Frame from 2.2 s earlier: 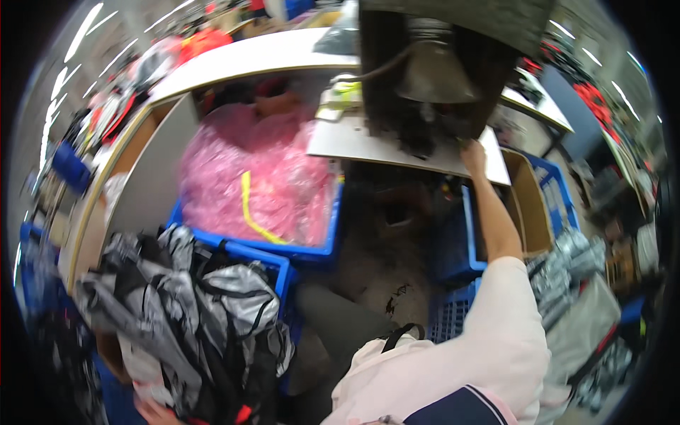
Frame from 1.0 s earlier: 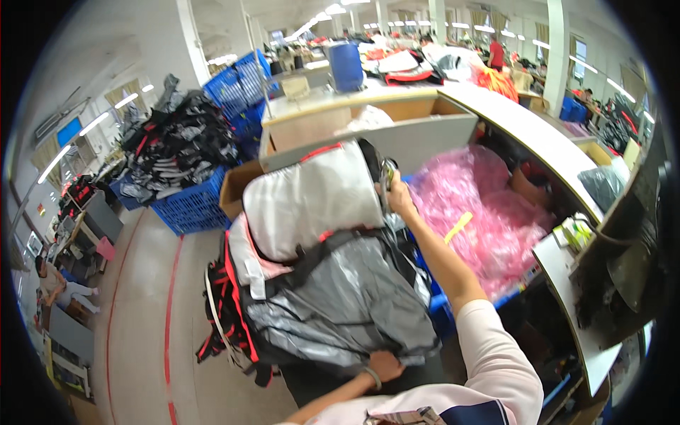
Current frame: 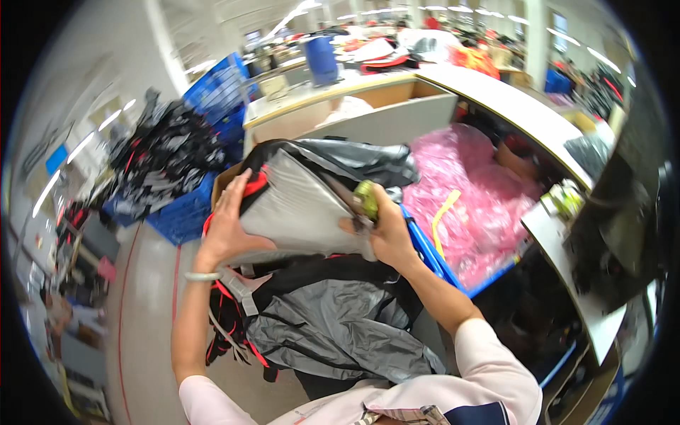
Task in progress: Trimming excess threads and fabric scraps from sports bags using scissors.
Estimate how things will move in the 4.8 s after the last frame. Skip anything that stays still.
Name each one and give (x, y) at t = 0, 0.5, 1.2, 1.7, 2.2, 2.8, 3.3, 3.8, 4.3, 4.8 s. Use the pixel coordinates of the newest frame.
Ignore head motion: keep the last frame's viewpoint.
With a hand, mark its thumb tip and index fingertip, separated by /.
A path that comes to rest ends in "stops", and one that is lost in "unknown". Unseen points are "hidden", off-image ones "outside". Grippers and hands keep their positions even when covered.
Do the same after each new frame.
large scissors with green and grey wrapped handles: (357, 205) (505, 211) (517, 238) (510, 228) (507, 234) (483, 239) (474, 240) (473, 242) (460, 233) (447, 231)
grey and black sports bag with red trim: (313, 255) (342, 259) (401, 304) (390, 308) (389, 290) (383, 298) (382, 296) (377, 296) (369, 297) (364, 296)
left hand: (266, 227)/(250, 178) (385, 112)/(351, 120) (437, 272)/(434, 247) (358, 268)/(366, 265) (389, 208)/(391, 204) (389, 230)/(379, 234) (389, 230)/(377, 236) (390, 231)/(377, 238) (390, 232)/(378, 238) (390, 229)/(384, 233)
right hand: (346, 225)/(356, 199) (465, 228)/(481, 218) (504, 257)/(521, 225) (487, 252)/(496, 235) (483, 243)/(494, 237) (489, 256)/(499, 228) (478, 256)/(490, 232) (479, 259)/(491, 241) (460, 257)/(476, 227) (447, 254)/(460, 229)

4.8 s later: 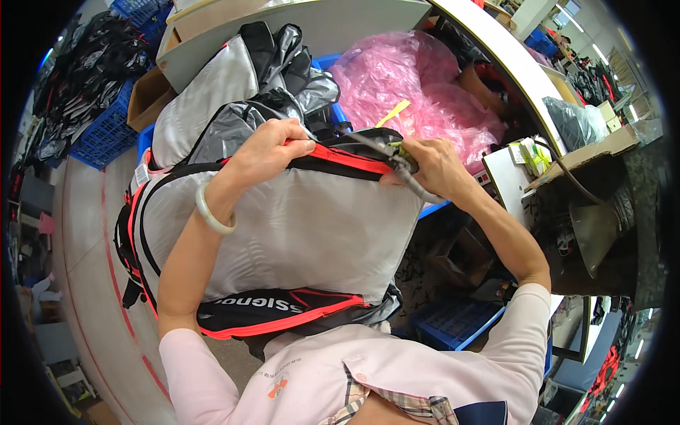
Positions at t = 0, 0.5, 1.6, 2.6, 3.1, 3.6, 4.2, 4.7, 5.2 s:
large scissors with green and grey wrapped handles: (393, 156) (358, 137) (221, 123) (259, 137) (250, 145) (443, 180) (428, 215) (422, 139) (392, 155)
grey and black sports bag with red trim: (276, 232) (247, 234) (226, 252) (222, 245) (224, 244) (266, 198) (273, 221) (247, 215) (250, 208)
left hand: (311, 146)/(303, 150) (200, 183)/(188, 182) (185, 169)/(185, 168) (188, 186)/(194, 175) (190, 185)/(196, 176) (198, 128)/(195, 129) (303, 266)/(297, 253) (248, 205)/(246, 196) (257, 201)/(255, 196)
right hand: (389, 187)/(412, 157) (348, 143)/(359, 114) (215, 163)/(217, 137) (277, 175)/(279, 119) (270, 182)/(277, 130) (411, 191)/(431, 178) (391, 225)/(408, 217) (378, 149)/(391, 152) (411, 184)/(421, 124)

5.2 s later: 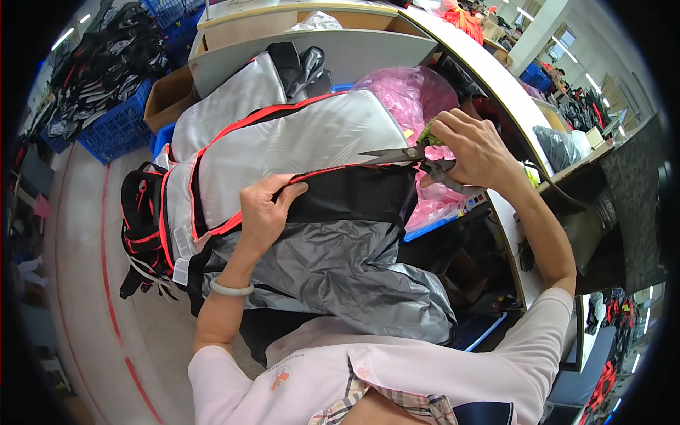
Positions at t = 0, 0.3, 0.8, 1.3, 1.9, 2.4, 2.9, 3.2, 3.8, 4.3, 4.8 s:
large scissors with green and grey wrapped handles: (416, 155) (402, 160) (411, 191) (398, 197) (378, 211) (301, 215) (247, 211) (260, 184) (291, 219) stops
grey and black sports bag with red trim: (292, 191) (289, 196) (284, 196) (287, 197) (285, 203) (266, 212) (263, 218) (258, 220) (256, 222) (251, 221) (251, 219)
left hand: (300, 185)/(298, 182) (301, 188)/(299, 187) (309, 201)/(300, 197) (308, 217)/(306, 211) (308, 224)/(295, 200) (232, 241)/(228, 237) (234, 233)/(229, 235) (237, 232)/(224, 233) (238, 235)/(224, 238) (237, 243)/(219, 227) (236, 244)/(219, 225)
right hand: (429, 179)/(439, 133) (416, 188)/(424, 140) (424, 224)/(430, 186) (399, 231)/(410, 188) (380, 241)/(398, 206) (306, 241)/(308, 212) (253, 228)/(262, 205) (256, 211)/(263, 195) (297, 248)/(312, 209) stops

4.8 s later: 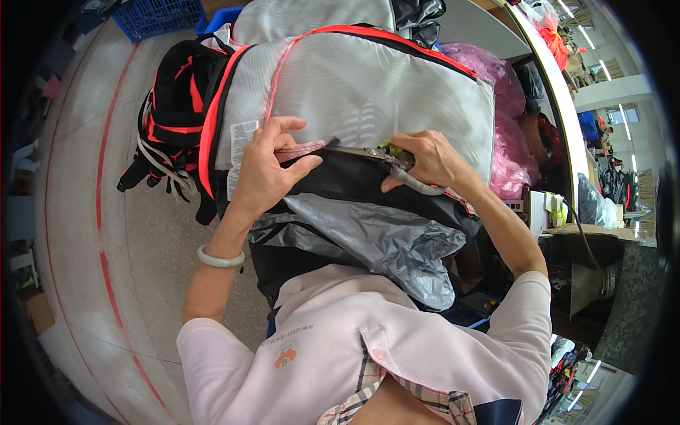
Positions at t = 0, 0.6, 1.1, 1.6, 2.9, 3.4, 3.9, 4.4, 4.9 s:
large scissors with green and grey wrapped handles: (382, 155) (366, 150) (491, 202) (595, 106) (460, 80) (492, 67) outside (534, 75) (600, 225)
grey and black sports bag with red trim: (335, 138) (332, 138) (343, 134) (427, 82) (467, 128) (482, 132) (491, 125) stops
grey and black sports bag with red trim: (319, 14) (319, 14) (319, 14) (319, 14) (319, 14) (319, 14) (326, 61) (369, 62) (463, 220)
left hand: (316, 163)/(299, 133) (308, 167)/(278, 155) (306, 219)/(315, 148) (428, 55)/(429, 29) (416, 103)/(412, 87) (404, 39)/(402, 25) (369, 123)/(359, 98) outside (480, 116)/(481, 92)
right hand: (386, 192)/(405, 156) (370, 187)/(389, 149) (473, 194)/(484, 184) (606, 96)/(600, 95) (457, 78)/(469, 69) (479, 59)/(487, 58) outside (494, 61)/(519, 68) (584, 212)/(601, 197)

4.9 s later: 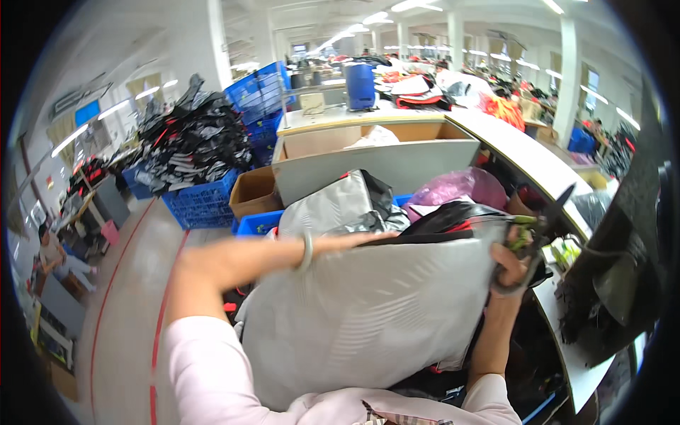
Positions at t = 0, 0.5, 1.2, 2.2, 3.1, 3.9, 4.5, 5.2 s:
large scissors with green and grey wrapped handles: (531, 236) (475, 249) (456, 247) (457, 253) (423, 245) (424, 241) (417, 226) (339, 240)
grey and black sports bag with red trim: (356, 313) (358, 280) (361, 317) (364, 316) (359, 319) (341, 307) (367, 296) (363, 307)
left hand: (383, 248)/(388, 229) (340, 226)/(364, 189) (367, 252)/(367, 251) (367, 255)/(368, 258) (375, 259)/(372, 245) (293, 251)/(290, 248) (362, 241)/(355, 246) (328, 255)/(329, 258)
right hand: (498, 246)/(516, 215) (451, 250)/(468, 249) (437, 259)/(449, 251) (474, 262)/(469, 243) (431, 268)/(434, 235) (432, 255)/(438, 233) (411, 241)/(422, 220) (354, 244)/(349, 231)

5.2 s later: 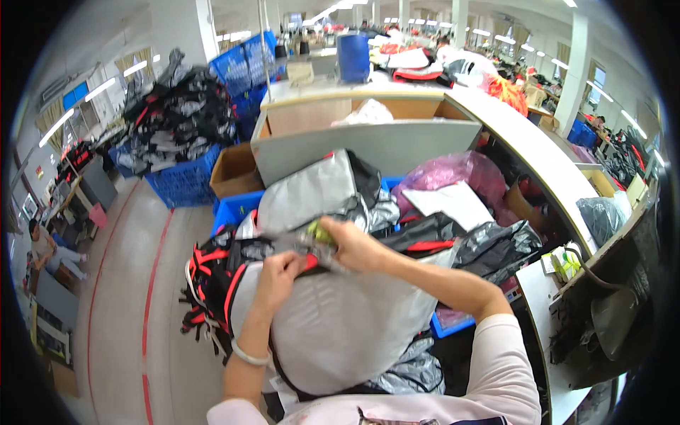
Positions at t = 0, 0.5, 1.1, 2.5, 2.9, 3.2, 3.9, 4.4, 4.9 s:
large scissors with green and grey wrapped handles: (313, 244) (386, 220) (366, 246) (433, 312) (427, 309) (447, 320) (429, 325) (554, 313) (515, 286)
grey and black sports bag with red trim: (340, 319) (330, 313) (327, 310) (348, 276) (326, 278) (334, 285) (327, 285) (335, 333) (325, 327)
left hand: (301, 261)/(302, 264) (310, 265)/(312, 267) (308, 264)/(310, 270) (300, 220)/(290, 215) (359, 359)/(348, 346) (348, 334)/(341, 328) (353, 341)/(343, 337) (294, 357)/(300, 346) (305, 313)/(281, 285)
right hand: (331, 250)/(325, 234) (380, 245)/(392, 213) (376, 273)/(382, 237) (423, 318)/(431, 316) (421, 309)/(435, 306) (432, 322)/(444, 322) (414, 322)/(421, 323) (482, 332)/(518, 313) (453, 299)/(485, 287)

